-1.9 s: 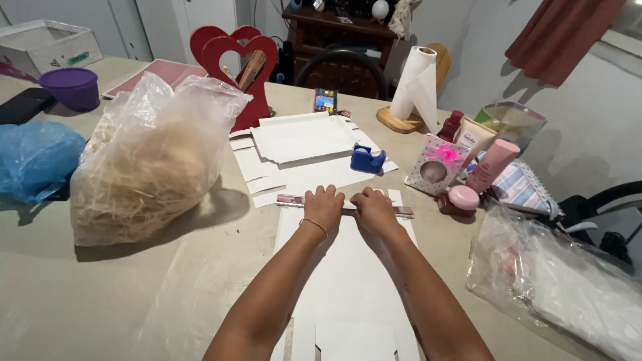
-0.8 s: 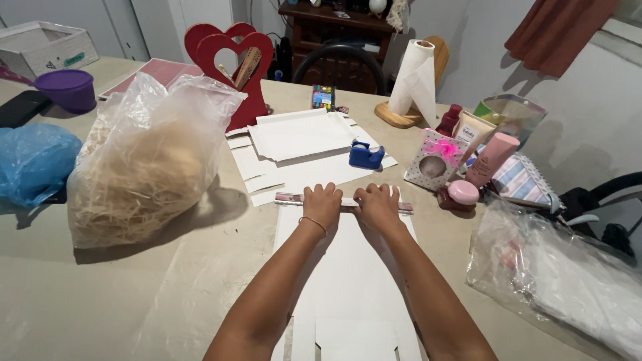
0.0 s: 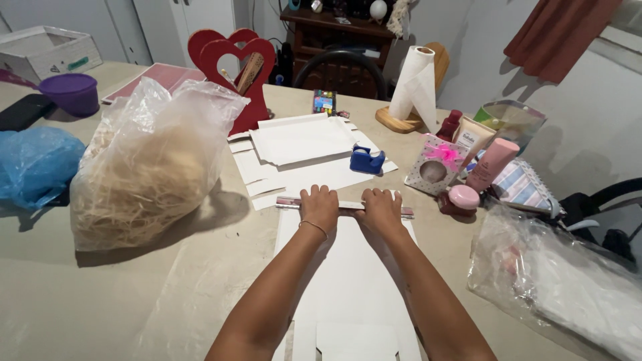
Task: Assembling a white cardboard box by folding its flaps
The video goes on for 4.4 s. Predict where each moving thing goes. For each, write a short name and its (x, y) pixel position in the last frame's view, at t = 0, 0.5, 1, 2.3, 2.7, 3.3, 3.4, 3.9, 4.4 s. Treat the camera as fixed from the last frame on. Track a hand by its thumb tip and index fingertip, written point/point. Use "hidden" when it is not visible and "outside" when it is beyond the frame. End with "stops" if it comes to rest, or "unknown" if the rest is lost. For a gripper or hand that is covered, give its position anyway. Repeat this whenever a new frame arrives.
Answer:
pink patterned ruler: (346, 208) (346, 208) (346, 207) (343, 207) (342, 209) (351, 218) stops
left hand: (336, 203)/(333, 199) (337, 208)/(333, 197) (335, 204)/(333, 200) (321, 193)/(320, 185) (299, 180)/(301, 174) (310, 202)/(310, 184) (310, 214)/(312, 200) (323, 223)/(309, 204) (364, 259)/(347, 228)
right hand: (360, 211)/(363, 200) (359, 211)/(361, 201) (359, 211)/(360, 203) (371, 216)/(378, 195) (375, 213)/(379, 203) (381, 218)/(384, 217) (380, 223)/(386, 221) (358, 196)/(358, 193) (360, 193)/(356, 191)

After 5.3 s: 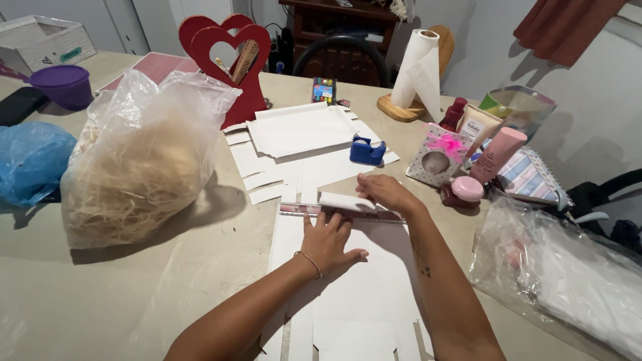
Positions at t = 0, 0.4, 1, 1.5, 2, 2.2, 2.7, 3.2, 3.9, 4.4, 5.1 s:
right hand: (353, 175)/(357, 191) (340, 179)/(348, 202) (339, 184)/(356, 205) (309, 190)/(334, 209) (288, 198)/(316, 214) (284, 198)/(312, 211) (293, 198)/(313, 204) (298, 198)/(323, 208) (328, 199)/(350, 215) (347, 198)/(359, 212) (376, 228)/(375, 186)

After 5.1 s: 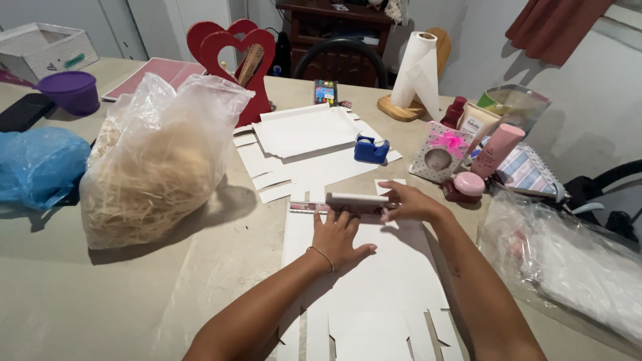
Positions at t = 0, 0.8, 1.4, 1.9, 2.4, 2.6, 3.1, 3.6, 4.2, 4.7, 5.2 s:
white die-cut cardboard box blank: (360, 265) (358, 264) (358, 261) (359, 259) (360, 260) (359, 260) (360, 261) (352, 235) (378, 151) (374, 166) (372, 175)
pink patterned ruler: (359, 211) (349, 208) (374, 200) (438, 213) (434, 216) (436, 218) (441, 221) (468, 239) stops
left hand: (375, 247)/(356, 220) (372, 247)/(357, 206) (294, 203)/(281, 204) (302, 212)/(281, 214) (302, 214)/(281, 217) (304, 216)/(281, 214) (302, 219)/(282, 215) (286, 175)/(279, 167) (255, 142)/(275, 141) (298, 172)/(291, 159) (295, 173)/(293, 163)
right hand: (383, 223)/(380, 182) (375, 203)/(389, 189) (421, 214)/(419, 201) (465, 240)/(466, 221) (441, 232)/(436, 208) (443, 237)/(438, 214) (438, 242)/(438, 222) (422, 212)/(423, 209) (482, 192)/(473, 169) (445, 180)/(465, 167) (441, 182)/(451, 162)

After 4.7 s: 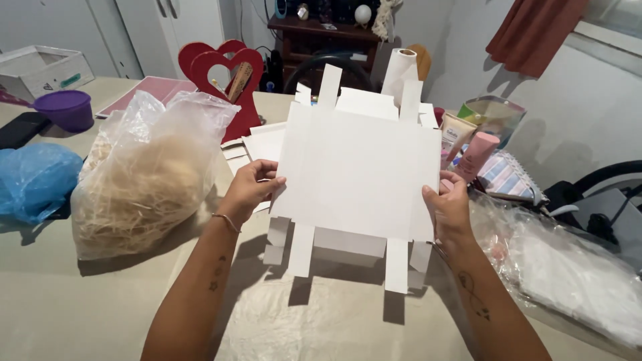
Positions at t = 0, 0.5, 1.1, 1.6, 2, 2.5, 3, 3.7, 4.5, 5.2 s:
white die-cut cardboard box blank: (357, 172) (356, 181) (343, 211) (358, 206) (346, 147) (348, 155) (334, 211) (335, 209) (339, 216) (342, 217)
left hand: (285, 180)/(278, 167) (281, 180)/(280, 171) (281, 210)/(275, 196) (293, 188)/(293, 178) (289, 181)/(272, 160) (294, 179)/(279, 154) (285, 212)/(264, 179) (279, 209)/(255, 203) (308, 199)/(298, 189) (315, 194)/(303, 185)
right hand: (427, 184)/(445, 172) (422, 186)/(432, 168) (396, 209)/(406, 190) (419, 182)/(398, 181) (501, 185)/(439, 146) (420, 223)/(416, 187) (412, 234)/(412, 208) (391, 222)/(403, 200) (377, 208)/(375, 197) (378, 206)/(374, 195)

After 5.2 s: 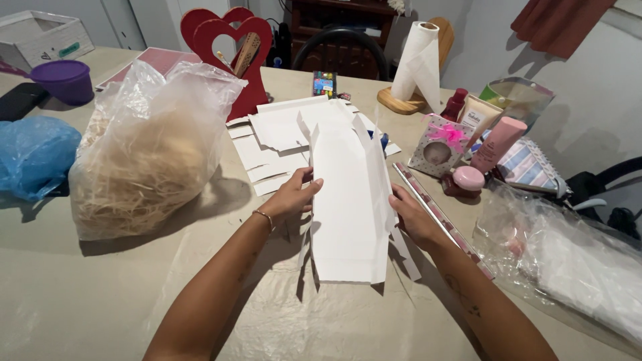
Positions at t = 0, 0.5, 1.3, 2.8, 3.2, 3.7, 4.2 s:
white die-cut cardboard box blank: (350, 205) (343, 205) (341, 209) (348, 196) (352, 196) (343, 184) (343, 185)
left hand: (323, 180)/(311, 170) (305, 183)/(289, 169) (293, 253)/(307, 198) (335, 233)/(335, 231) (301, 206)/(320, 191) (290, 219)/(313, 202) (325, 227)/(324, 222)
right hand: (389, 195)/(384, 182) (394, 211)/(401, 189) (409, 264)/(386, 219) (364, 237)/(365, 240) (366, 235)/(372, 240) (357, 222)/(363, 230) (366, 227)/(365, 233)

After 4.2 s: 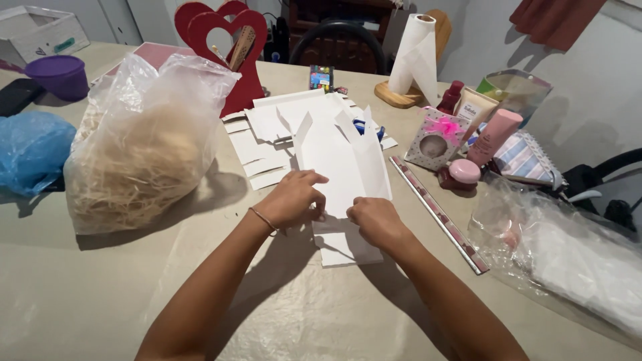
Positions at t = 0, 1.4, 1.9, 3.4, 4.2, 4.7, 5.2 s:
left hand: (322, 220)/(321, 215) (301, 221)/(314, 189) (334, 214)/(331, 174) (316, 204)/(306, 201) (338, 233)/(338, 176) (339, 237)/(332, 172) (340, 216)/(335, 171)

